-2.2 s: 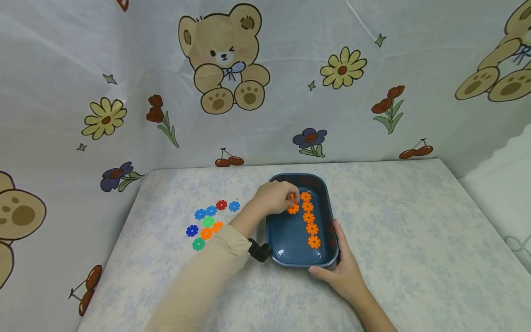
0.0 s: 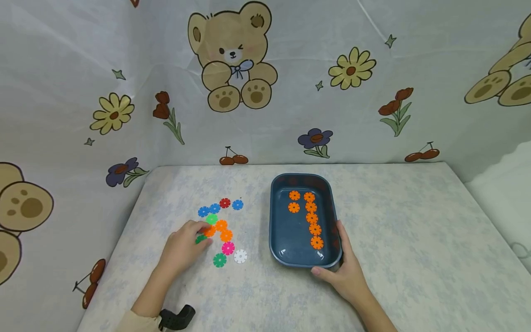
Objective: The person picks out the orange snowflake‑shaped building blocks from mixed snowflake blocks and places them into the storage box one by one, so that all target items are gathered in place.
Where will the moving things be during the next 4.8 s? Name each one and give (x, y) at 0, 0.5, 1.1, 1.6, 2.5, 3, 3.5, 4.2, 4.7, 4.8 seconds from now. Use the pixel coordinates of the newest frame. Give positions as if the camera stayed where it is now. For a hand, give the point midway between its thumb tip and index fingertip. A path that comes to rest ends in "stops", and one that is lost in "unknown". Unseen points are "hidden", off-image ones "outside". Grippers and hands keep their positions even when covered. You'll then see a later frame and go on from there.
orange snowflake block: (222, 225) (222, 225) (228, 225) (236, 223) (300, 219) stops
left hand: (214, 236) (221, 233) (230, 227) (239, 223) (305, 217) (300, 222) (299, 208) (235, 237) stops

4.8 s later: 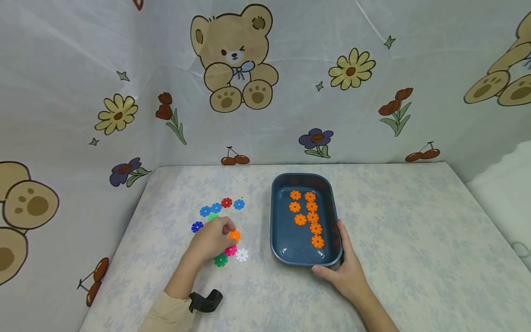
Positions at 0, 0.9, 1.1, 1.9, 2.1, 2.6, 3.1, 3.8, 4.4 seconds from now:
orange snowflake block: (235, 236) (289, 227) (299, 232) (296, 230) stops
orange snowflake block: (212, 230) (212, 230) (212, 230) (212, 230) (212, 230) (212, 230) (212, 230) (216, 231) (266, 228)
left hand: (238, 239) (294, 227) (304, 232) (300, 229) (301, 228) (268, 215) (212, 234) (222, 233) (273, 231)

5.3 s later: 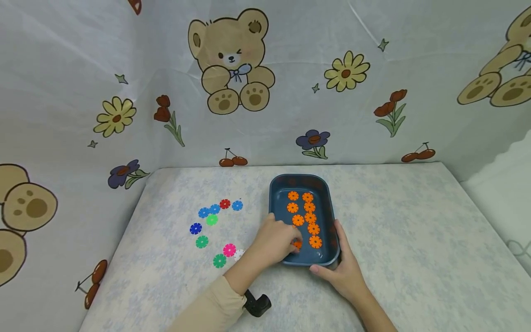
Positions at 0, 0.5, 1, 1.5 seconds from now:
left hand: (305, 248) (301, 247) (304, 238) (267, 214)

